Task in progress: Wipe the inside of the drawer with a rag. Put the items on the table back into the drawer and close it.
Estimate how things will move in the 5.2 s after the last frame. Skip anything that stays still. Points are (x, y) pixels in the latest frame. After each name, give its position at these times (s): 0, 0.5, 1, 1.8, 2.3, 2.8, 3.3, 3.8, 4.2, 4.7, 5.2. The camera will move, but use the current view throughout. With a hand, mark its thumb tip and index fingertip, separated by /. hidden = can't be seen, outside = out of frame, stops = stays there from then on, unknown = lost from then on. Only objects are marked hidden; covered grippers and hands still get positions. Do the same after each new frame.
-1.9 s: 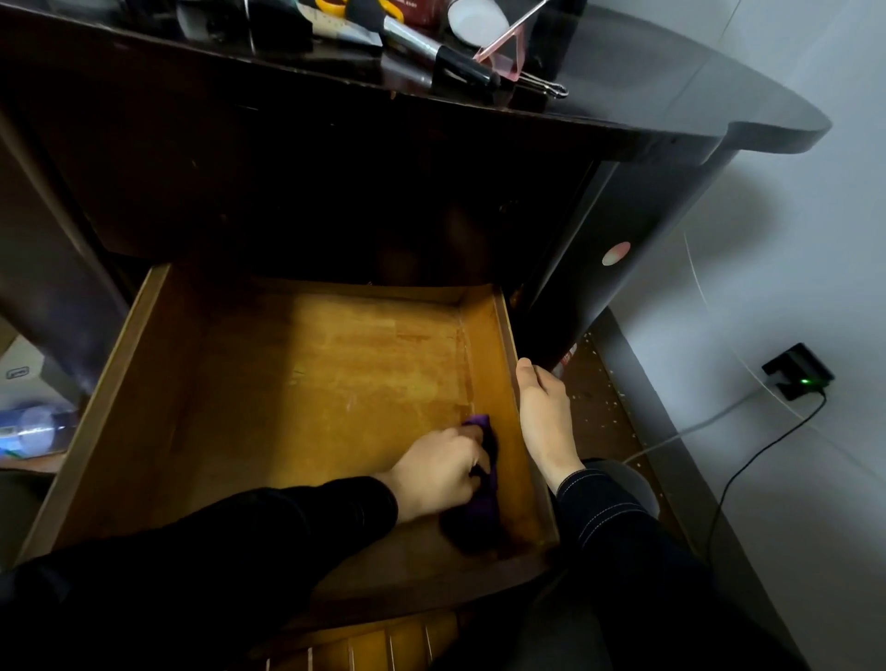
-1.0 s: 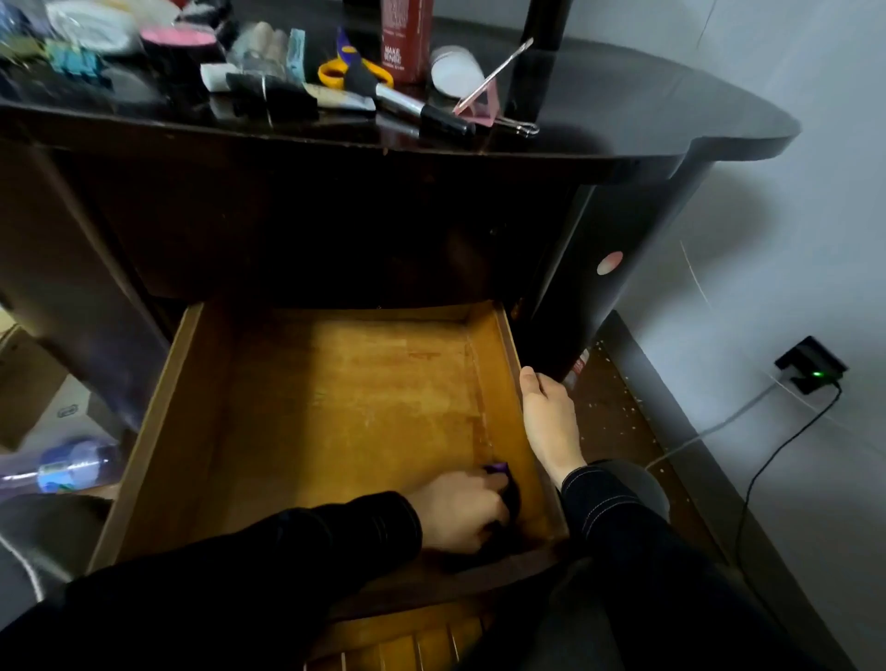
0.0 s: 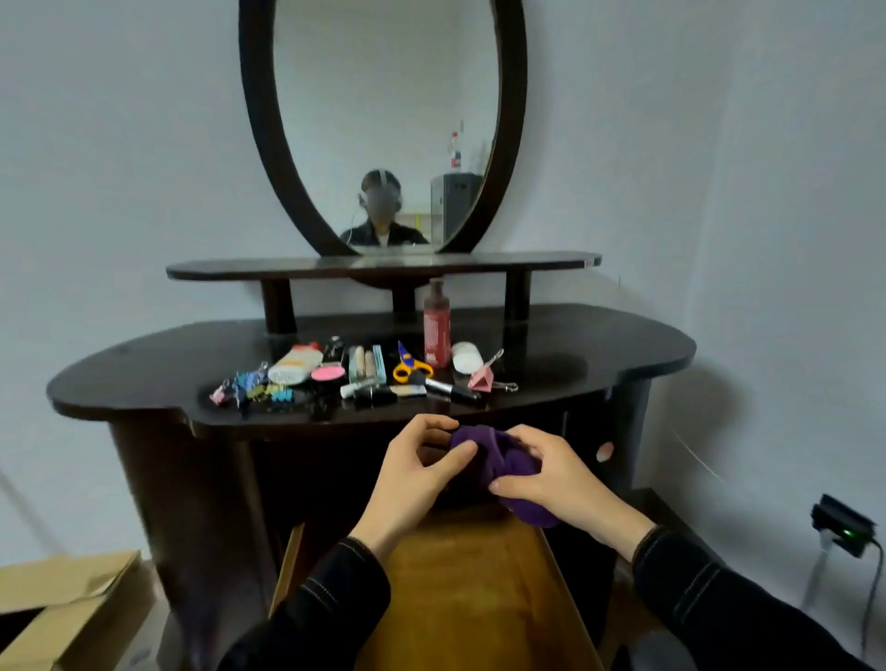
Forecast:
purple rag: (498, 465) (567, 348) (530, 341) stops
red spray bottle: (436, 328) (436, 328) (436, 328) (436, 328) (436, 328) (425, 315) (297, 339) (253, 338) (258, 337) (266, 421) (337, 624)
white bottle with red cap: (295, 364) (295, 364) (295, 364) (295, 364) (295, 364) (295, 364) (294, 368) (294, 371) (297, 360) (357, 384) (403, 615)
left hand: (474, 445)/(462, 429) (445, 395)/(437, 404) (448, 392)/(439, 400) (410, 373)/(411, 372) (392, 359)/(394, 367) (390, 350)/(388, 354) (303, 352)/(299, 356) (253, 344)/(255, 356) (254, 348)/(255, 359) (273, 431)/(271, 431) (356, 624)/(340, 619)
right hand: (487, 489)/(488, 451) (549, 348)/(566, 338) (526, 352)/(548, 345) (522, 366)/(516, 332) (436, 301)/(461, 274) (400, 303)/(421, 283) (341, 313)/(343, 317) (262, 355)/(292, 343) (270, 363)/(310, 338) (358, 365)/(333, 374) (382, 599)/(384, 599)

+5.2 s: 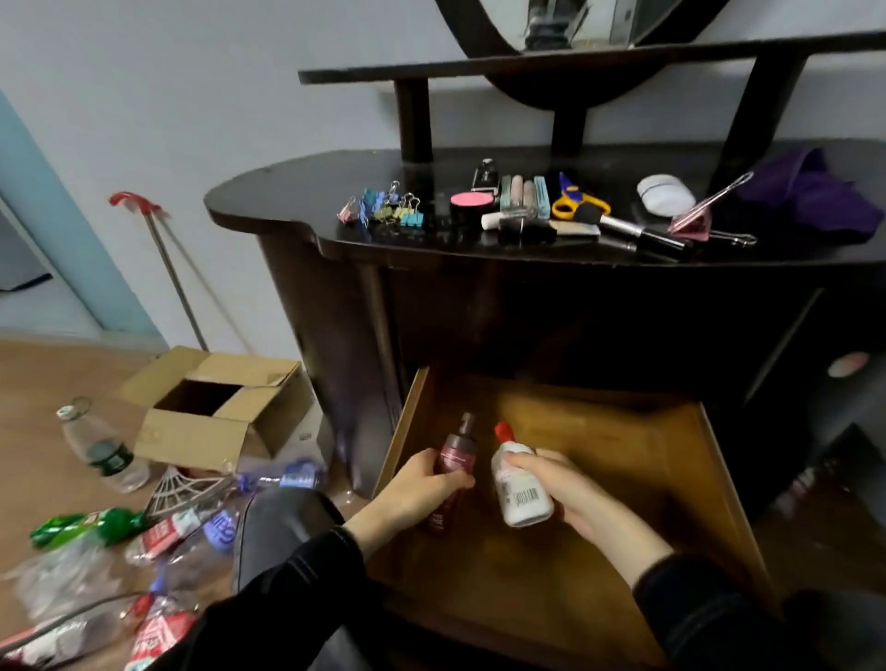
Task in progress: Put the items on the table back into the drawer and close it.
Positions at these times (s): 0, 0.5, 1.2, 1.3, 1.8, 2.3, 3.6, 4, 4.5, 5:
red spray bottle: (453, 468) (450, 516) (423, 583) (417, 588) hidden hidden hidden hidden hidden hidden
white bottle with red cap: (521, 481) (522, 520) (492, 552) (488, 564) (452, 579) (446, 581) hidden hidden hidden (446, 577)
white oval container: (666, 195) (666, 195) (666, 195) (666, 195) (666, 195) (666, 195) (666, 195) (651, 188) (570, 201) (507, 475)
left hand: (473, 478)/(457, 468) (463, 528)/(445, 495) (439, 532)/(447, 503) (436, 529)/(442, 508) (447, 526)/(438, 517) (434, 521)/(437, 510) (552, 241)/(543, 259) (554, 242)/(542, 259) (510, 275)/(495, 239) (479, 470)/(471, 447)
right hand: (501, 462)/(503, 461) (505, 508)/(519, 505) (487, 533)/(493, 514) (480, 542)/(492, 522) (465, 569)/(476, 545) (462, 577)/(476, 552) (674, 144)/(659, 152) (639, 190)/(666, 167) (573, 221)/(584, 163) (511, 480)/(511, 457)

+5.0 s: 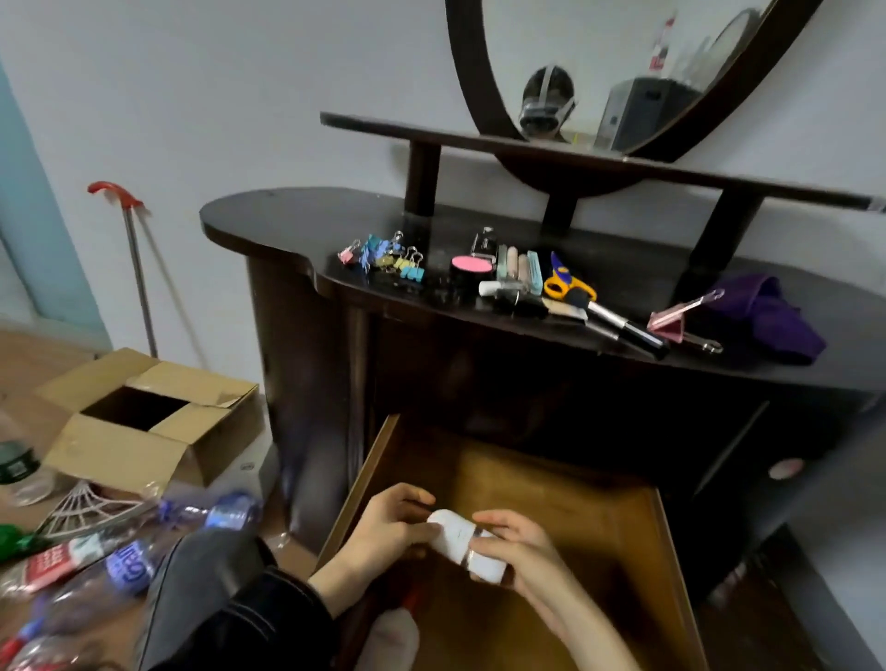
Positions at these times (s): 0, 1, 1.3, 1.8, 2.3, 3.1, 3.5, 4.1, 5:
white oval container: (467, 544) (431, 667) outside outside outside hidden hidden hidden hidden
black and chrome stapler: (485, 244) (485, 244) (485, 244) (485, 244) (485, 244) (485, 244) (485, 244) (478, 235) (465, 218)
left hand: (438, 535)/(432, 508) (410, 585)/(420, 575) (406, 582)/(415, 574) (404, 583)/(413, 578) (468, 435)/(474, 445) (494, 257)/(489, 241) (495, 266)/(487, 261) (494, 247)/(466, 235) (483, 227)/(474, 218)
right hand: (468, 549)/(471, 524) (430, 656)/(444, 594) outside/(432, 614) (432, 610)/(444, 605) (588, 380)/(573, 375) (585, 323)/(569, 327) (580, 314)/(567, 316) (590, 308)/(583, 299) (599, 296)/(583, 293)

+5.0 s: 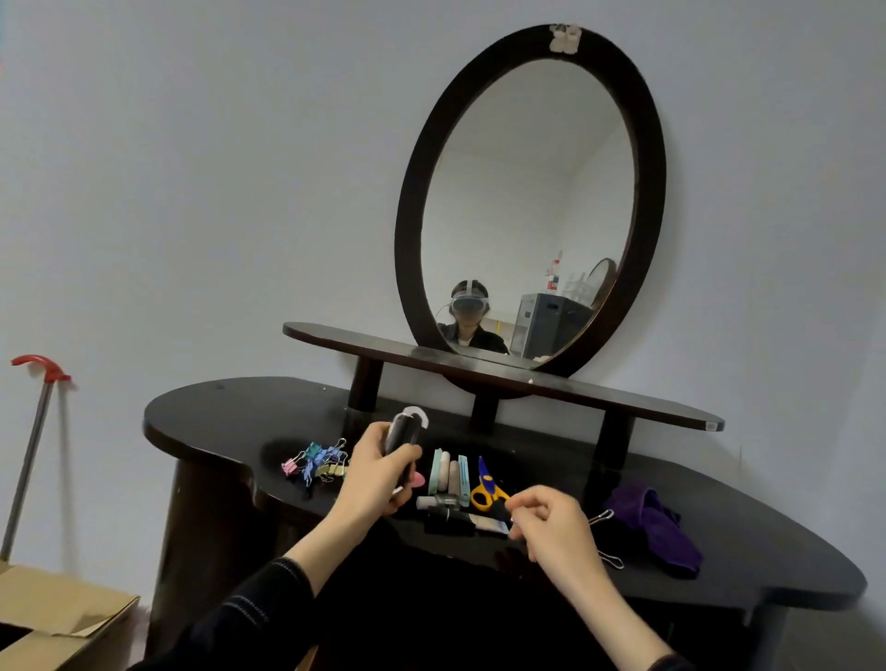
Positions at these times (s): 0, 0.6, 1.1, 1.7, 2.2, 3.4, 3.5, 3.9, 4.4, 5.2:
black and chrome stapler: (403, 440) (404, 441) (418, 451) (408, 445) (398, 445) stops
black and silver makeup brush: (532, 535) (532, 535) (532, 535) (520, 484) (449, 501) hidden hidden hidden (454, 453) (464, 473)
slim pinkish-beige cosmetic stick: (444, 470) (444, 470) (444, 470) (444, 470) (444, 470) hidden hidden hidden (473, 493) (483, 502)
left hand: (418, 449)/(410, 438) (416, 454)/(410, 449) (427, 468)/(421, 457) (419, 459)/(413, 456) (413, 450)/(405, 448) (406, 464)/(398, 457) stops
right hand: (517, 512)/(503, 511) (480, 488)/(477, 488) (520, 468)/(521, 480) (514, 485)/(507, 465) (422, 508)/(437, 492) (441, 458)/(452, 458) (440, 461)/(449, 469) (444, 475)/(450, 490) (445, 475)/(467, 468) (459, 500)/(478, 488)

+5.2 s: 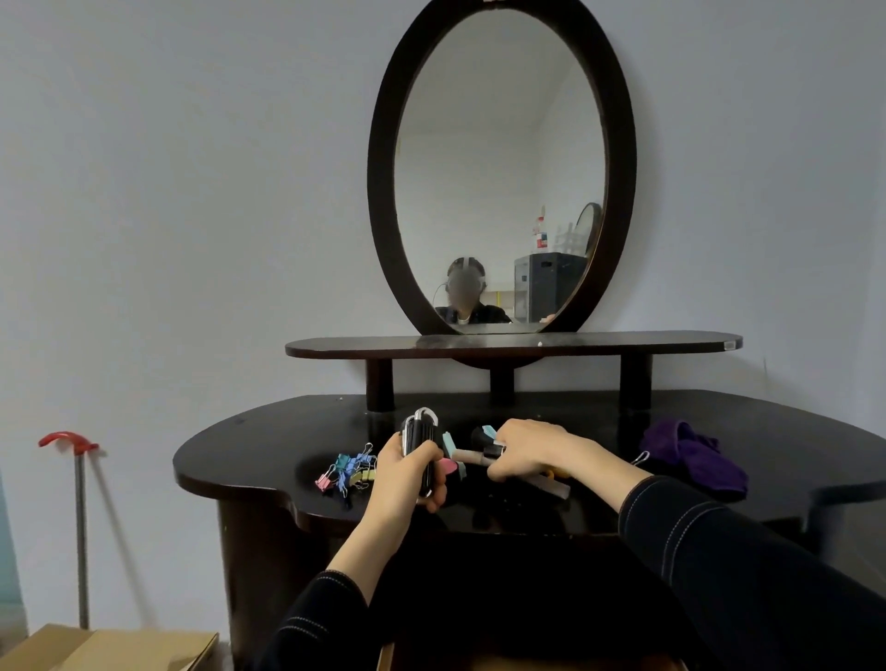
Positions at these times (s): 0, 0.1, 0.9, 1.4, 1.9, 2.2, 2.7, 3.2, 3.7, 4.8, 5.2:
black and chrome stapler: (419, 444) (420, 447) (428, 450) (539, 569) outside outside outside outside outside outside outside
black and silver makeup brush: (494, 450) (496, 455) (544, 460) (658, 560) outside outside outside outside outside outside outside
slim pinkish-beige cosmetic stick: (519, 473) (517, 472) (554, 487) (612, 539) outside outside outside outside outside outside outside
left hand: (437, 457)/(430, 450) (437, 456)/(428, 451) (448, 463)/(437, 456) (562, 542)/(556, 541) outside outside outside outside outside outside outside
right hand: (495, 476)/(511, 460) (501, 479)/(512, 462) (525, 479)/(519, 470) (579, 518)/(560, 498) outside outside outside outside outside outside outside

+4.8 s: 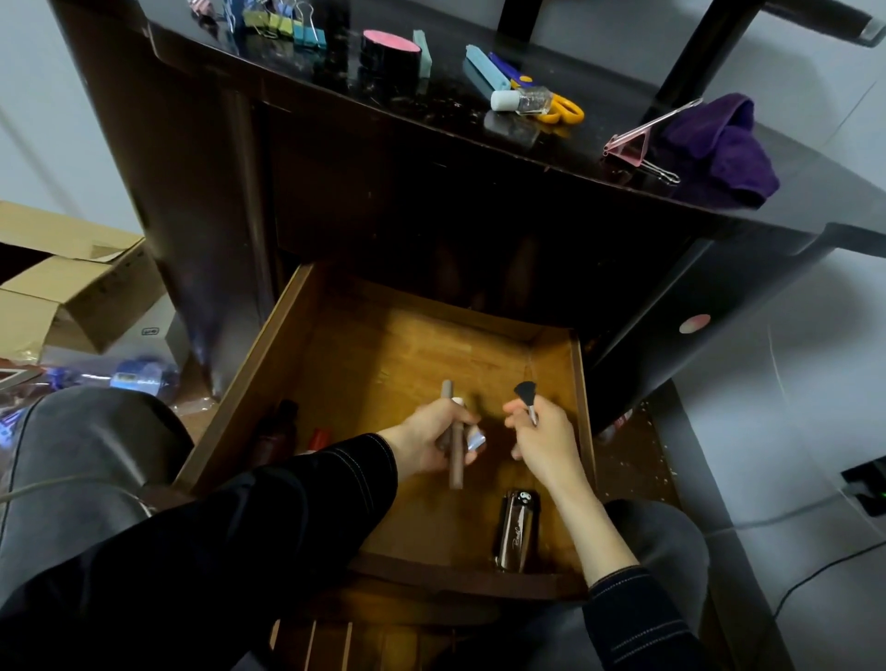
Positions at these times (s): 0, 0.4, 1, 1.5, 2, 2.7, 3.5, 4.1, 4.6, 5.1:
black and silver makeup brush: (530, 411) (497, 484) (499, 478) (517, 441) (520, 459) (491, 500) (505, 526) stops
small beige tube with black cap: (473, 439) (458, 424) (456, 419) (467, 426) (463, 432) (455, 434) (465, 454) (447, 412) (449, 419) (449, 423)
slim pinkish-beige cosmetic stick: (455, 440) (439, 423) (437, 420) (454, 434) (445, 433) (439, 434) (449, 447) (505, 427) (490, 517) (493, 530)
slim taupe cosmetic stick: (447, 393) (427, 378) (423, 375) (457, 384) (453, 389) (445, 390) (468, 408) (425, 448) stops
left hand: (477, 428)/(473, 423) (458, 408)/(447, 402) (454, 404)/(446, 400) (474, 426)/(480, 416) (471, 429)/(470, 425) (459, 431)/(459, 426) (471, 446)/(472, 442) (444, 413)/(448, 415) (453, 412)/(450, 409) (456, 415)/(452, 414)
right hand: (519, 405)/(506, 409) (497, 520)/(512, 492) (487, 502)/(513, 482) (509, 412)/(492, 428) (515, 426)/(520, 399) (480, 459)/(479, 449) (502, 414)/(501, 402) (521, 400)/(517, 376) (480, 471)/(487, 467) (488, 485)/(492, 487)

